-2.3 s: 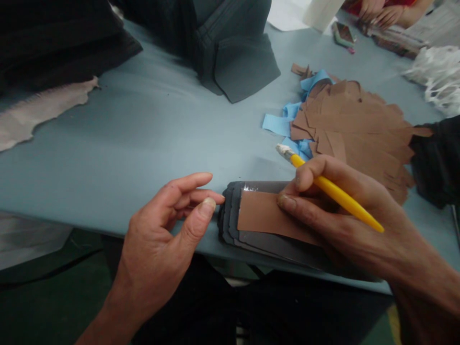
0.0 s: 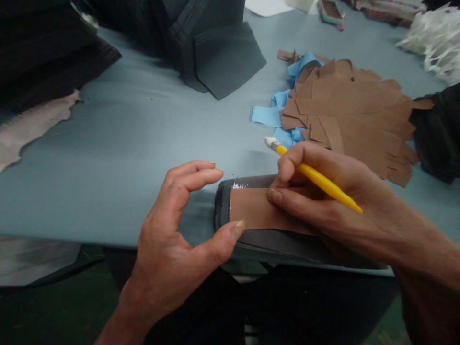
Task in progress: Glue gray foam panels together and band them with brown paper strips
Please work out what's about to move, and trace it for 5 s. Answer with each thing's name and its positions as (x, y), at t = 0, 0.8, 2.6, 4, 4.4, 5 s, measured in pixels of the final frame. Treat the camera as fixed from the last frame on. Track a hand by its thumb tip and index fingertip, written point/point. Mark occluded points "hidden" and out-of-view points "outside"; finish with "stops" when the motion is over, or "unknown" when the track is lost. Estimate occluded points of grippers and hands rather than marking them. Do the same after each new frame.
yellow glue brush: (313, 175) (311, 176) (424, 176) (418, 178) outside outside
brown paper strip: (286, 216) (288, 217) (311, 202) (292, 199) (287, 199) (280, 199)
left hand: (230, 217)/(221, 177) (244, 211)/(243, 200) unknown
right hand: (268, 192)/(283, 189) (270, 193)/(283, 190) (370, 188)/(389, 178) (360, 191)/(382, 178) (407, 191)/(429, 183) (415, 199)/(440, 198)

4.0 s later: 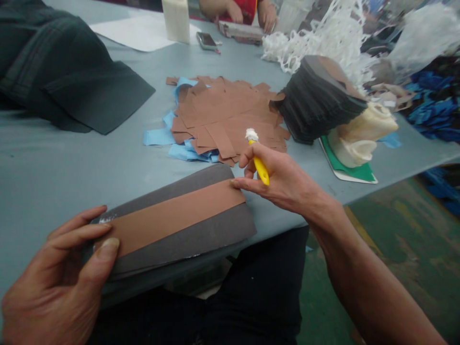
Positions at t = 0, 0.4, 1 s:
yellow glue brush: (258, 162) (278, 159) (281, 170)
right hand: (232, 183)/(243, 169) (243, 176)/(259, 165) (243, 181)/(262, 174)

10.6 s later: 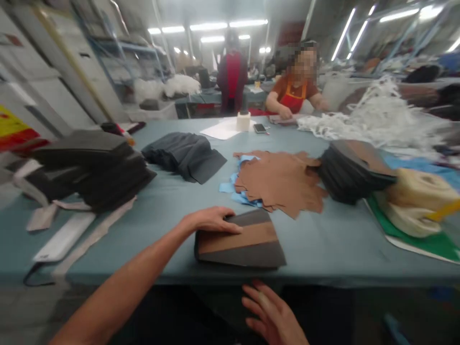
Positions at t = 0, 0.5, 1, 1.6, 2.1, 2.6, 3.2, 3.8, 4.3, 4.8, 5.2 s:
brown paper strip: (239, 238) (241, 252) (248, 273) (256, 295) (275, 253) (251, 252) hidden hidden (339, 196) (420, 120) (386, 130)
stack of gray foam panels: (240, 242) (242, 256) (251, 277) (258, 297) (275, 233) (252, 235) (254, 234) (252, 230) (340, 193) (406, 131) (378, 138)
left hand: (243, 234)/(238, 226) (252, 239)/(242, 235) (257, 252)/(245, 249) (263, 269)/(252, 253) (237, 231)/(231, 203) (240, 254)/(239, 212) (242, 251)/(243, 221) unknown
right hand: (263, 294)/(254, 286) (261, 299)/(252, 279) (274, 286)/(261, 269) (280, 289)/(276, 277) (284, 243)/(286, 225) (258, 249)/(266, 233) (261, 256)/(263, 221) (262, 255)/(264, 221) (354, 189)/(348, 174) (417, 112)/(397, 125) (389, 121)/(376, 132)

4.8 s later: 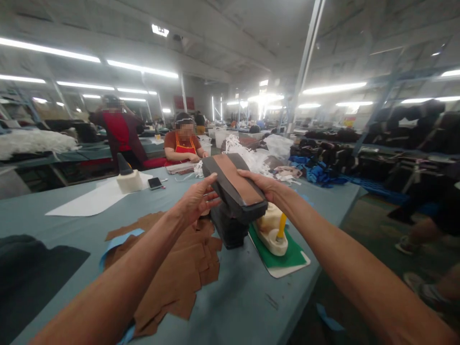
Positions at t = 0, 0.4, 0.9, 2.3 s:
brown paper strip: (236, 178) (230, 183) (231, 185) (233, 191)
stack of gray foam panels: (234, 187) (229, 190) (230, 191) (231, 197)
left hand: (215, 176)/(219, 180) (218, 180)/(218, 183) (218, 181)/(218, 185) (197, 186)/(198, 191)
right hand: (233, 173)/(230, 181) (228, 177)/(226, 184) (229, 180)/(228, 187) (230, 185)/(228, 188)

